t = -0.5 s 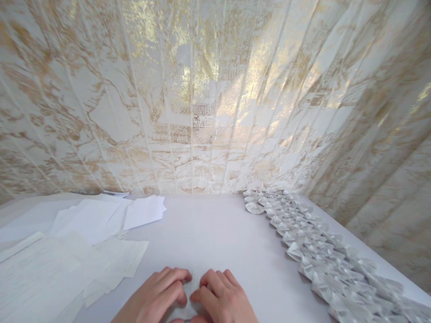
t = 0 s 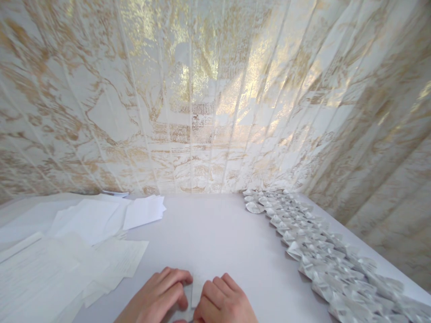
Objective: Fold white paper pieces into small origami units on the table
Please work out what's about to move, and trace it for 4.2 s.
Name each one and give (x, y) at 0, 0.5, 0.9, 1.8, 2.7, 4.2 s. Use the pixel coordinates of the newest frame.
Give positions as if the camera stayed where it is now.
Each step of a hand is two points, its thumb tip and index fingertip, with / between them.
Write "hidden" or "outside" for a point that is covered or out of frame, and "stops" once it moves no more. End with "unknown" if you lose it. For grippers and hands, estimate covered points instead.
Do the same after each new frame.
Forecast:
white paper piece: (192, 302) (193, 303) (192, 302) (192, 305) (192, 305) (192, 294)
right hand: (199, 295)/(202, 315) (198, 301)/(203, 313) outside/(202, 316) (192, 306)/(199, 316) (192, 315)/(196, 317) (200, 301)/(207, 289)

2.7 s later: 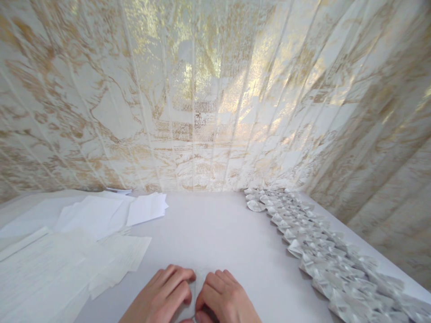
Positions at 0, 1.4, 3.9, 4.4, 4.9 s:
white paper piece: (194, 299) (194, 288) (195, 298) stops
left hand: (190, 321)/(185, 312) (179, 293)/(181, 291) unknown
right hand: (194, 308)/(199, 310) (201, 296)/(209, 284) (191, 310)/(200, 303) (199, 306)/(201, 293) (210, 297)/(208, 297)

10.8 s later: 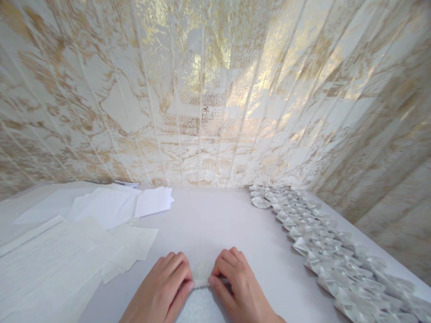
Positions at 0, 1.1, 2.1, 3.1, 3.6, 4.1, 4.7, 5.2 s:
white paper piece: (201, 282) (201, 282) (198, 282) (205, 282) (206, 283) (207, 284) (210, 285) (212, 284)
left hand: (193, 280)/(190, 292) (187, 279)/(188, 286) (188, 280)/(192, 277) (180, 296)/(201, 277) unknown
right hand: (213, 280)/(215, 286) (214, 277)/(219, 282) (209, 287)/(203, 287) (210, 282)/(203, 294) (220, 275)/(209, 289) (223, 275)/(211, 285) (220, 280)/(212, 250) (234, 275)/(205, 263)

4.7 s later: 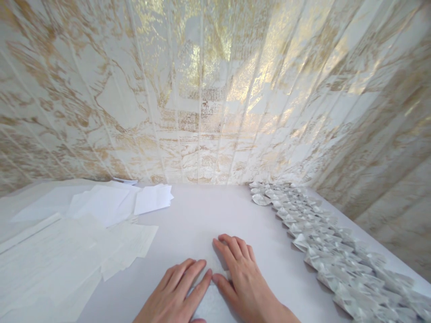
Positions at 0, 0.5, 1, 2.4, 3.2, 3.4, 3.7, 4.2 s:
right hand: (220, 276)/(212, 247) (234, 272)/(205, 259) (234, 277)/(205, 261) (234, 281)/(208, 274) (233, 280)/(207, 274) (231, 278)/(206, 274) (229, 276)/(208, 274) (230, 273)/(209, 273)

